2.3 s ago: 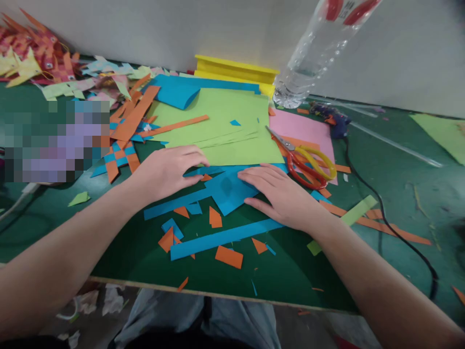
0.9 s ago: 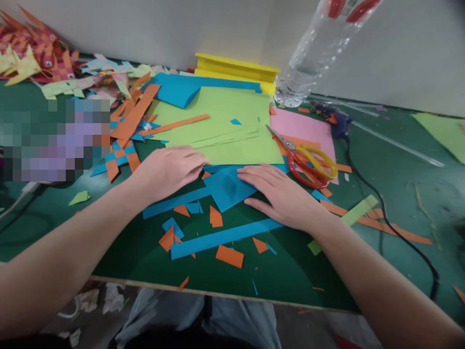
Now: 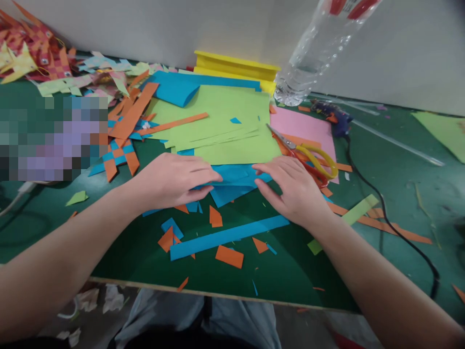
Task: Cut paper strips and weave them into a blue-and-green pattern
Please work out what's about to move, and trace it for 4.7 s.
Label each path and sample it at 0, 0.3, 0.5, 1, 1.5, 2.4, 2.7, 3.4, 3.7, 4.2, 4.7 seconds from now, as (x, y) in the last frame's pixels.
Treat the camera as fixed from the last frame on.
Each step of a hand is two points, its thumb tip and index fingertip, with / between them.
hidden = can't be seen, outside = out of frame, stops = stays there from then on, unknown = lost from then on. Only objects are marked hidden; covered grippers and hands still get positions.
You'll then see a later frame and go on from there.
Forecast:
blue paper strip: (227, 180) (216, 189) (214, 193) (212, 202) (204, 202) stops
blue paper strip: (151, 212) (151, 212) (185, 205) (196, 211) stops
wide blue paper piece: (231, 192) (231, 192) (228, 184) (229, 183) (228, 182) (227, 179) (227, 179) (226, 178) (224, 174) (227, 174) (233, 173)
left hand: (213, 186)/(217, 182) (208, 172)/(201, 175) (207, 174)/(199, 177) (204, 168)/(187, 173) (209, 176)/(212, 163) (208, 171)/(210, 157) (208, 171)/(207, 166) (207, 167)/(209, 163) (207, 168)/(209, 163) (207, 171)/(209, 169) (216, 216)/(230, 178)
right hand: (258, 180)/(250, 170) (243, 206)/(230, 185) (245, 205)/(232, 190) (251, 196)/(246, 196) (246, 200)/(239, 189) (244, 202)/(236, 183) (244, 203)/(235, 184) (244, 202)/(234, 184) (240, 207)/(232, 177) (244, 200)/(236, 174) (244, 204)/(236, 189)

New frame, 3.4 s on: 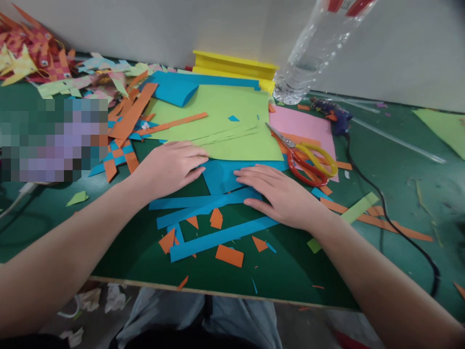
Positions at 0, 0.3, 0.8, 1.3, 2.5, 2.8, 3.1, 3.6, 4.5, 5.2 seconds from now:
blue paper strip: (203, 202) (203, 202) (203, 202) (203, 202) (209, 189) (210, 191) (210, 191) (215, 190) (236, 158) (248, 162)
blue paper strip: (196, 211) (196, 211) (196, 211) (196, 211) (231, 190) (226, 195) stops
blue paper strip: (227, 235) (227, 235) (227, 235) (227, 235) (222, 223) (227, 216) (235, 216) stops
left hand: (206, 167)/(209, 162) (206, 167)/(208, 163) (207, 170)/(208, 169) (215, 215)/(229, 177) (212, 203)/(225, 158) (205, 205)/(220, 158) (214, 190)/(219, 171) (214, 198)/(216, 185) (204, 159)/(193, 168) (227, 183)/(225, 184)
right hand: (243, 201)/(233, 183) (239, 206)/(231, 176) (243, 199)/(235, 173) (243, 203)/(235, 188) (236, 231)/(238, 228) (241, 218)/(248, 221) (243, 201)/(240, 194) (246, 194)/(242, 194) (282, 159)/(279, 162) (237, 202)/(226, 195)

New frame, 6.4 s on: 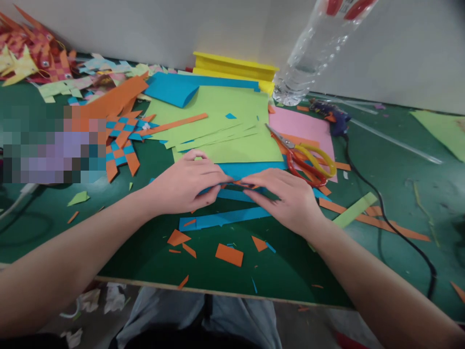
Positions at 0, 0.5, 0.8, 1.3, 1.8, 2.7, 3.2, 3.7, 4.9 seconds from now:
blue paper strip: (236, 181) (236, 186) (235, 186) (235, 186) (233, 181) (236, 175) (236, 173) (235, 173) (227, 163)
left hand: (221, 185)/(230, 185) (226, 186)/(221, 185) (225, 185)/(221, 185) (228, 185)/(221, 186) (222, 176)/(216, 180) (224, 170)/(214, 175) (221, 168)/(212, 172) (219, 168)/(210, 173) (218, 195)/(210, 195)
right hand: (246, 191)/(240, 183) (246, 189)/(250, 189) (245, 189)/(252, 190) (245, 189)/(254, 190) (246, 186)/(250, 184) (253, 179)/(254, 179) (254, 177)/(255, 175) (255, 178)/(256, 178) (251, 195)/(258, 205)

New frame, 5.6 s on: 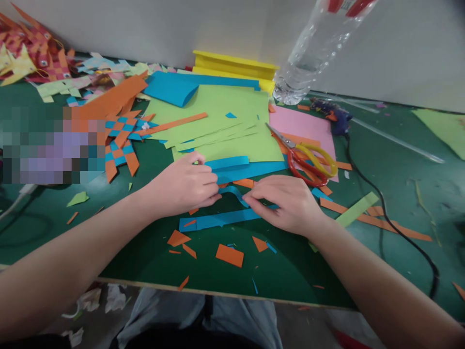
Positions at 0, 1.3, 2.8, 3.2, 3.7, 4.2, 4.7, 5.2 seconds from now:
blue paper strip: (231, 190) (245, 181) (236, 180) (237, 178) (236, 178) (238, 173) stops
left hand: (223, 193)/(208, 194) (235, 196)/(243, 170) (232, 181)/(227, 174) (230, 176)/(222, 176) (229, 177)/(220, 178) (228, 169)/(215, 174) (223, 168)/(215, 169) (219, 168)/(219, 153)
right hand: (246, 200)/(249, 205) (248, 188)/(252, 175) (250, 184)/(249, 173) (252, 182)/(250, 173) (250, 183)/(254, 179) (256, 175)/(255, 173) (258, 173)/(259, 170) (258, 173)/(260, 173)

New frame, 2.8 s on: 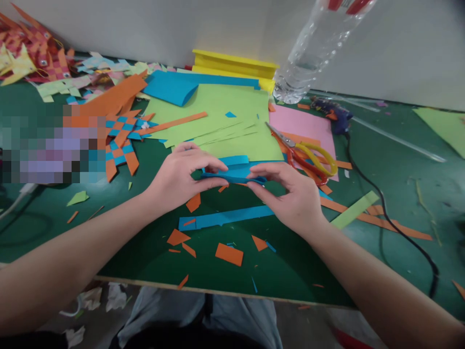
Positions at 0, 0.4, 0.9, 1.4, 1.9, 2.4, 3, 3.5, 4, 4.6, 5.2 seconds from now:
blue paper strip: (235, 179) (236, 177) (236, 177) (238, 172) (239, 169) (239, 169) (245, 169) (239, 176) stops
blue paper strip: (235, 216) (235, 216) (235, 216) (235, 216) (235, 216) (235, 216) (238, 214) (239, 204) (235, 200) (234, 200) (243, 191)
left hand: (232, 180)/(226, 173) (229, 175)/(221, 175) (229, 176)/(220, 177) (227, 168)/(215, 173) (223, 167)/(214, 168) (219, 167)/(218, 152) (225, 233)/(234, 209) (217, 205)/(220, 195) (218, 202)/(219, 196) (220, 202)/(220, 196) (219, 186)/(218, 179)
right hand: (250, 183)/(249, 172) (252, 181)/(249, 172) (249, 182)/(253, 178) (256, 174)/(255, 172) (258, 172)/(258, 169) (257, 172)/(260, 172) (265, 166)/(263, 171) (259, 179)/(261, 187) (246, 208)/(265, 214) (245, 208)/(259, 213) (257, 187)/(238, 186)

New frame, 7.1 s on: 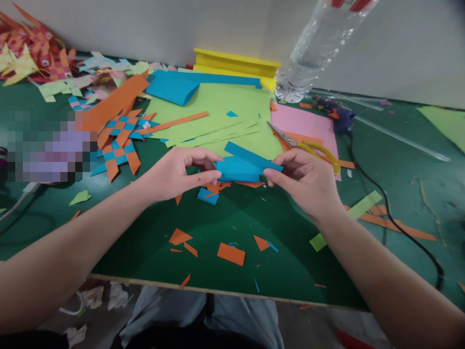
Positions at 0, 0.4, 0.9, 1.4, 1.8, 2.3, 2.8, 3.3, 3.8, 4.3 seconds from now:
blue paper strip: (248, 167) (244, 171) (242, 172) (242, 172) (242, 170) (240, 170) (238, 169) (232, 190) (229, 206) (229, 206)
left hand: (222, 176)/(221, 171) (218, 164)/(213, 176) (223, 176)/(221, 174) (221, 172)/(215, 176) (220, 170)/(214, 176) (219, 169)/(213, 175) (216, 166)/(212, 174) (195, 139)/(199, 143) (217, 180)/(219, 174) (220, 186)/(223, 183)
right hand: (260, 173)/(272, 170) (256, 185)/(262, 180) (256, 182)/(260, 179) (256, 179)/(259, 166) (258, 177)/(260, 169) (258, 174)/(264, 171) (257, 173)/(264, 173) (252, 182)/(259, 180) (261, 175)/(259, 178) (249, 188)/(242, 172)

